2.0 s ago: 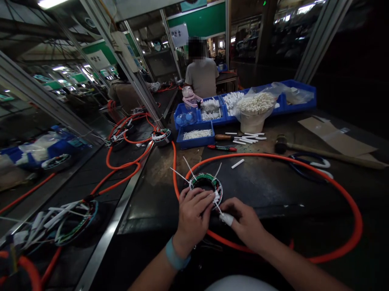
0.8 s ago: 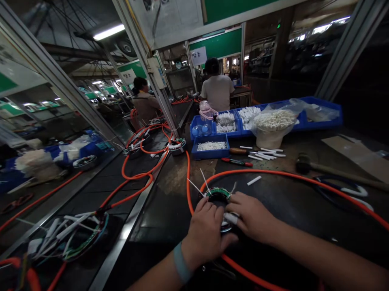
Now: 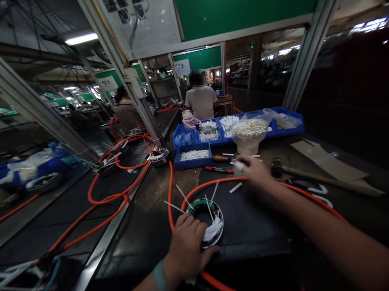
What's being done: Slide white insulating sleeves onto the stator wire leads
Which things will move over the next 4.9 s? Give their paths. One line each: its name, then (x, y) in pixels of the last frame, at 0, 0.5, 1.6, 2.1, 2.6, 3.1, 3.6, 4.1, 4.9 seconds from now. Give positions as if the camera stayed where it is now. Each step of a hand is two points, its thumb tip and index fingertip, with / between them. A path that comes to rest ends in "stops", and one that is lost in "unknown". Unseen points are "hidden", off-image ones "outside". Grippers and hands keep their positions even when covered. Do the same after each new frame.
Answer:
wired stator with orange cable: (205, 222) (211, 219) (213, 221) (213, 220) (212, 221) (212, 221) (211, 221) (205, 222) (209, 221)
white cable tie: hidden hidden (248, 282) (238, 274) (223, 241) (221, 235) (222, 229) (212, 204) (210, 202)
left hand: (217, 245)/(209, 233) (230, 241)/(217, 230) (216, 243)/(219, 221) (217, 242)/(217, 213) (216, 241)/(223, 230) (218, 240)/(223, 228) (217, 240)/(223, 228) (219, 245)/(215, 238) (211, 244)/(214, 233)
right hand: (237, 165)/(233, 164) (257, 136)/(254, 134) outside outside (229, 251)/(230, 243) (227, 243)/(229, 239) (225, 239)/(228, 234) (217, 227)/(223, 233) (214, 217)/(215, 222)

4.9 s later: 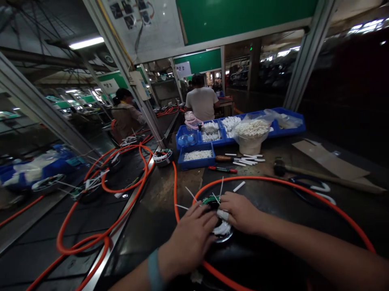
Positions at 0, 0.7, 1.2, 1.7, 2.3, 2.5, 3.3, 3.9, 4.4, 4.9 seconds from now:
wired stator with orange cable: (216, 217) (224, 214) (223, 214) (223, 216) (223, 215) (224, 216) (220, 215) (219, 212) (220, 220) (215, 220)
white cable tie: hidden hidden (254, 248) (261, 268) (238, 240) (237, 237) (226, 204) (221, 199) (216, 217) hidden
left hand: (219, 239)/(222, 228) (221, 232)/(231, 218) (224, 232)/(230, 213) (225, 230)/(228, 213) (226, 232)/(238, 226) (226, 231)/(238, 225) (228, 234)/(228, 231) (236, 237)/(229, 231) (220, 241)/(222, 220) (222, 244)/(222, 217)
right hand: (221, 213)/(222, 218) (265, 131)/(263, 131) outside outside (249, 253)/(242, 243) (245, 245)/(241, 240) (229, 223)/(233, 224) (227, 217)/(228, 221) (312, 183)/(300, 177) (308, 193)/(290, 181)

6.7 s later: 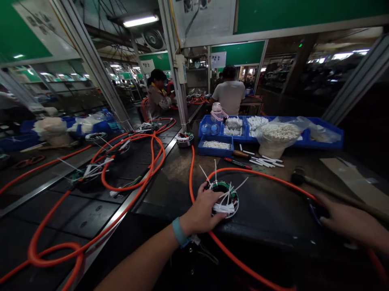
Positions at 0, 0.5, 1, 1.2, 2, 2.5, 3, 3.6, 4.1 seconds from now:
blue-handled cutters: (319, 213) (312, 221) (301, 233) (278, 231) (266, 213) (257, 205) (250, 198) (244, 199) (252, 217)
left hand: (225, 218)/(228, 198) (227, 219)/(223, 209) (231, 199)/(231, 197) (232, 193)/(228, 191) (236, 187)/(239, 172) (214, 169)/(213, 158) (203, 162)/(206, 161) (208, 169)/(210, 172) (223, 204)/(226, 202)

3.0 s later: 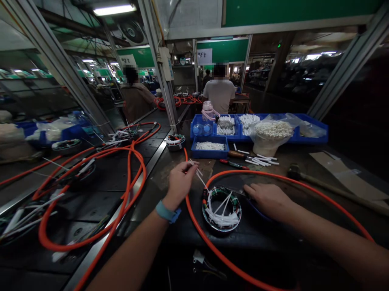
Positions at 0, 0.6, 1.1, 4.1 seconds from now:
blue-handled cutters: (252, 202) (246, 204) (255, 223) (269, 202)
left hand: (199, 168)/(203, 166) (207, 177)/(209, 179) (227, 217)/(229, 213) unknown
right hand: (252, 195)/(244, 192) (245, 196)/(239, 196) (265, 218)/(256, 219) unknown

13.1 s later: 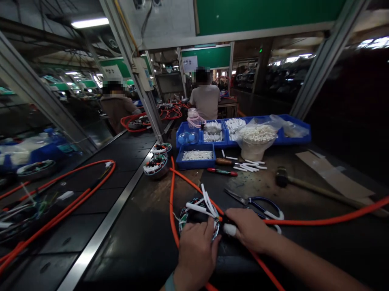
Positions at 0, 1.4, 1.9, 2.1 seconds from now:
wired stator with orange cable: (199, 221) (196, 234) (201, 226) (201, 224)
white cable tie: hidden (234, 255) (234, 267) (225, 254)
left hand: (215, 236)/(217, 221) (200, 283)/(189, 242) (196, 255)/(198, 232) (209, 246)/(204, 238)
right hand: (227, 224)/(227, 227) outside outside outside/(244, 290)

